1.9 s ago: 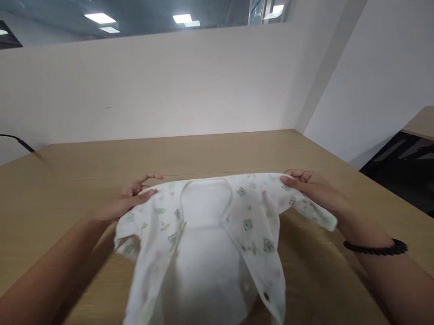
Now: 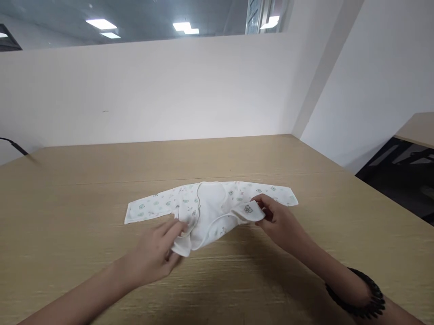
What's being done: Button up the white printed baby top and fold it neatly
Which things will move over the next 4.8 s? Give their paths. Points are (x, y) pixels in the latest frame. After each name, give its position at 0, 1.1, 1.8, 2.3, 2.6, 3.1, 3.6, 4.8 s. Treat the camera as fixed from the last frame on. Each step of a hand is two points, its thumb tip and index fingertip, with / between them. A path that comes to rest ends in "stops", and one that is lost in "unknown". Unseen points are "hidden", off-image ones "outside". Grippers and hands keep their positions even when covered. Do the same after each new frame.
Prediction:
white printed baby top: (213, 215) (216, 233) (215, 230) stops
left hand: (176, 247)/(185, 236) (196, 217)/(192, 220) (201, 210)/(197, 213) (210, 199)/(205, 207) (211, 196)/(207, 204) (209, 191)/(206, 197) (211, 197)/(208, 203) (212, 201)/(211, 204)
right hand: (254, 218)/(250, 208) (235, 222)/(244, 225) (229, 212)/(229, 215) (218, 194)/(220, 203) (214, 194)/(216, 203) (215, 192)/(215, 199) (214, 199)/(213, 199) (216, 202)/(213, 205)

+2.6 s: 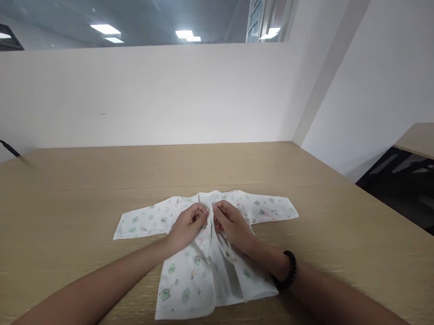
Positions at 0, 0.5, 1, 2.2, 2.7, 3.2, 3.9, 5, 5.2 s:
right hand: (214, 207)/(216, 217) (216, 205)/(215, 212) (214, 212)/(213, 211) (216, 215)/(213, 218) (215, 218)/(213, 218) stops

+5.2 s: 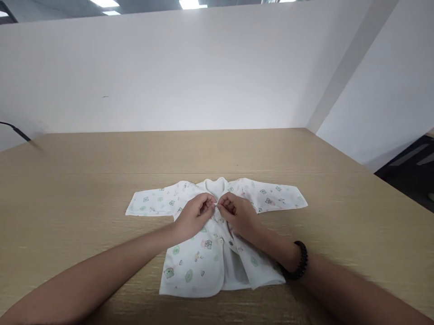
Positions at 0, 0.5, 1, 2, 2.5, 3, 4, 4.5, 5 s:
left hand: (217, 205)/(216, 209) (215, 205)/(216, 207) (215, 209)/(214, 206) (210, 215)/(217, 199) (210, 214)/(212, 199) (215, 227)/(213, 232) (214, 219)/(222, 217) (217, 219)/(217, 219) (216, 217)/(211, 221)
right hand: (221, 208)/(220, 209) (221, 207)/(219, 211) (221, 211)/(220, 212) (219, 226)/(214, 203) (215, 228)/(220, 225) (223, 225)/(225, 226) (228, 214)/(227, 216) (229, 213)/(229, 215) (222, 215)/(224, 220)

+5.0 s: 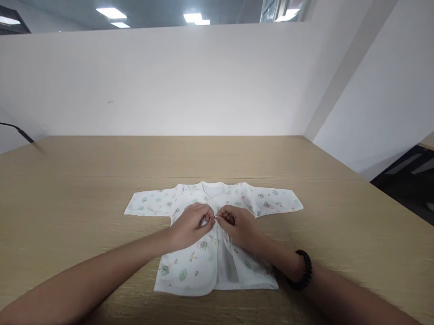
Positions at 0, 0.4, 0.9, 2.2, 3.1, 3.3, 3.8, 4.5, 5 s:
left hand: (215, 220)/(210, 225) (214, 219)/(210, 225) (216, 219)/(210, 226) (213, 227)/(217, 221) (218, 246)/(208, 253) (217, 246)/(208, 253) (214, 247)/(207, 253) (217, 243)/(211, 252) (218, 243)/(212, 251)
right hand: (221, 219)/(223, 224) (221, 218)/(225, 226) (221, 224)/(221, 224) (220, 235)/(223, 232) (233, 248)/(232, 249) (232, 250)/(227, 248) (233, 245)/(230, 250) (222, 249)/(221, 252) (223, 247)/(222, 252)

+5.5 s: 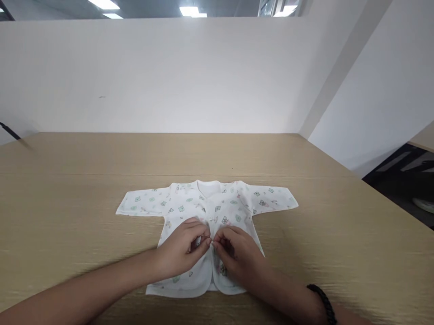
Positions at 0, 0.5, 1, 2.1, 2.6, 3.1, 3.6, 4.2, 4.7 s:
white printed baby top: (210, 231) (210, 229) (209, 230) (205, 230) (206, 233) (208, 251) (206, 156) (214, 233) (215, 235)
left hand: (209, 240)/(205, 249) (202, 240)/(212, 228) (213, 256)/(220, 219) (163, 197)/(158, 193) (158, 202)/(162, 198) (148, 219)/(152, 215) unknown
right hand: (217, 244)/(219, 251) (215, 257)/(216, 250) (221, 288)/(229, 299) (262, 196)/(260, 190) (270, 198)/(257, 194) (280, 210)/(268, 212) (296, 177)/(292, 160) (285, 228)/(276, 211) (299, 229)/(290, 219)

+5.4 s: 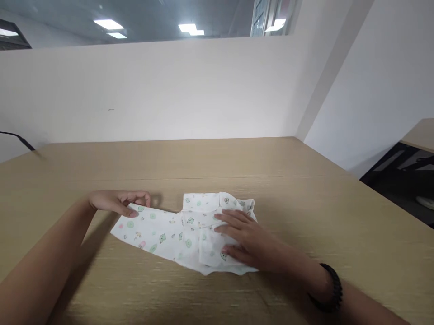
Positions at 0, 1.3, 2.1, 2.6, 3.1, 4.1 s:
left hand: (140, 215)/(147, 211) (183, 213)/(193, 203) (185, 216)/(189, 216) (180, 185)/(177, 191) (191, 211)/(198, 197) unknown
right hand: (225, 253)/(214, 234) (258, 215)/(243, 216) (251, 209)/(244, 213) (250, 191)/(251, 193) (245, 203)/(239, 193) (219, 271)/(205, 230)

